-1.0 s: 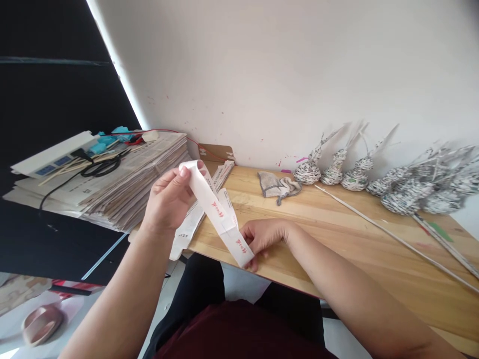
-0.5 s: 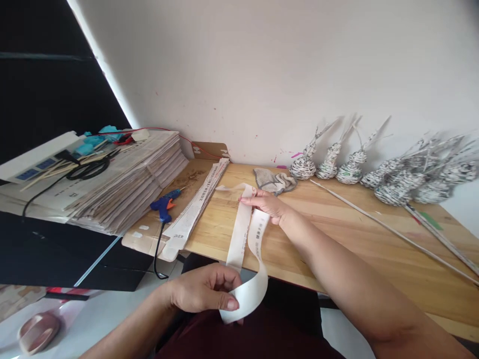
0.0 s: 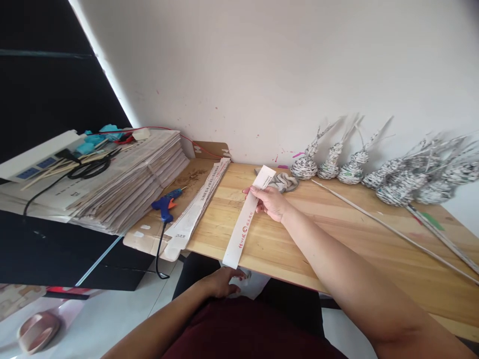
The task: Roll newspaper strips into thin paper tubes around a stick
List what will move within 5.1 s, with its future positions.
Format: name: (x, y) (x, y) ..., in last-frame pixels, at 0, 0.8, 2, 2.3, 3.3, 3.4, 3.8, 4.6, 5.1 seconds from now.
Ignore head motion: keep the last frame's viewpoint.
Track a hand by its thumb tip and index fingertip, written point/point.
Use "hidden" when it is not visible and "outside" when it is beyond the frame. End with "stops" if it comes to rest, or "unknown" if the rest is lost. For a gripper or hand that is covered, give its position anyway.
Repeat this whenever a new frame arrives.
long white newspaper strip: (242, 227) (241, 240) (254, 231) (254, 230) (252, 230) (252, 230) (259, 227) (276, 226) (273, 229)
left hand: (238, 293)/(246, 279) (253, 181)/(253, 184) (266, 176)/(268, 177) (268, 175)/(271, 177) (269, 173)/(273, 179) (265, 170)/(273, 180) (270, 185)/(283, 187) (271, 200)/(280, 210) (283, 252)/(283, 255)
right hand: (250, 188)/(245, 193) (239, 201)/(241, 215) (279, 173)/(278, 173) (271, 172)/(266, 176) (272, 171)/(271, 175) (273, 170)/(274, 175) (278, 169)/(274, 173) (276, 165)/(271, 174) (280, 164)/(276, 171)

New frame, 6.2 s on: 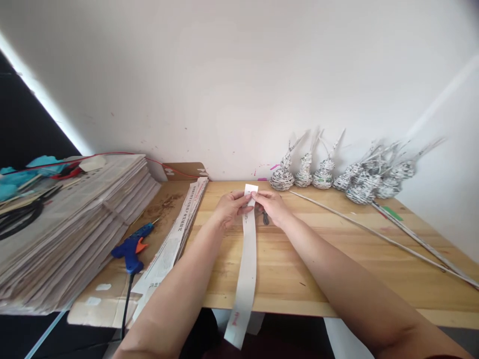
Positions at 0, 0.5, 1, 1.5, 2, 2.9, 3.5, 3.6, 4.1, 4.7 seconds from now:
long white newspaper strip: (249, 264) (250, 258) (245, 261) (243, 261) (240, 261) stops
left hand: (254, 197)/(254, 194) (252, 196)/(253, 197) (252, 196)/(253, 198) (255, 202)/(255, 202) (255, 202)/(253, 206) (254, 200)/(255, 204) (254, 199)/(257, 206) (254, 200)/(257, 207) (252, 198)/(253, 202) (258, 206)/(256, 204)

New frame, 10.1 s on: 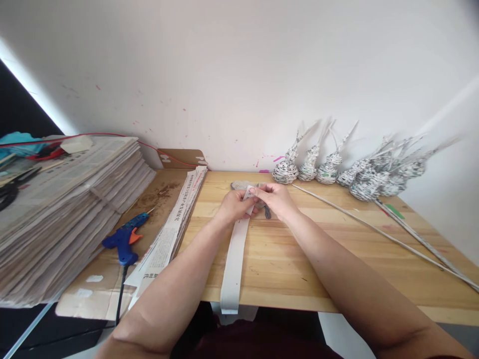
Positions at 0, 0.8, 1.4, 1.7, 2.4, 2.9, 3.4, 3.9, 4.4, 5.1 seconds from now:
gray work glove: (263, 205) (263, 205) (259, 197) (260, 194) (243, 185) stops
left hand: (261, 197)/(259, 203) (260, 200)/(257, 203) (258, 196)/(255, 200) (258, 194)/(258, 199) (259, 197)/(261, 201) (259, 196)/(261, 202) (259, 191)/(260, 202) (258, 194)/(259, 200) (255, 190)/(259, 199) (261, 206)/(264, 203)
right hand: (250, 190)/(255, 196) (250, 192)/(251, 200) (263, 190)/(263, 193) (267, 182)/(269, 193) (253, 188)/(254, 198) (253, 189)/(254, 194) (251, 189)/(257, 196) (253, 189)/(255, 195) (253, 190)/(254, 193) (250, 190)/(258, 196)

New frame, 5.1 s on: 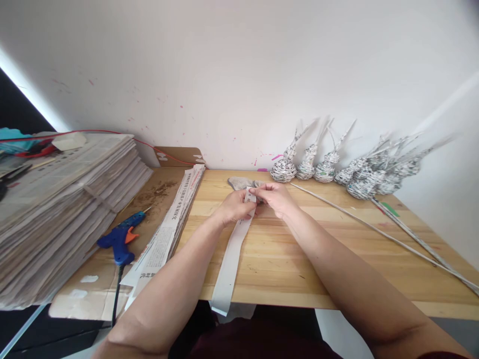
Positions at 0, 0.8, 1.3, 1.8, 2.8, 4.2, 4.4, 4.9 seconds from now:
long white newspaper strip: (231, 254) (232, 255) (234, 255) (237, 254) (242, 253) stops
left hand: (259, 205)/(262, 202) (261, 196)/(259, 200) (265, 202)/(263, 202) (264, 197)/(261, 202) (255, 191)/(258, 199) (256, 195)/(259, 192) (257, 195)/(259, 192) (260, 198)/(260, 193)

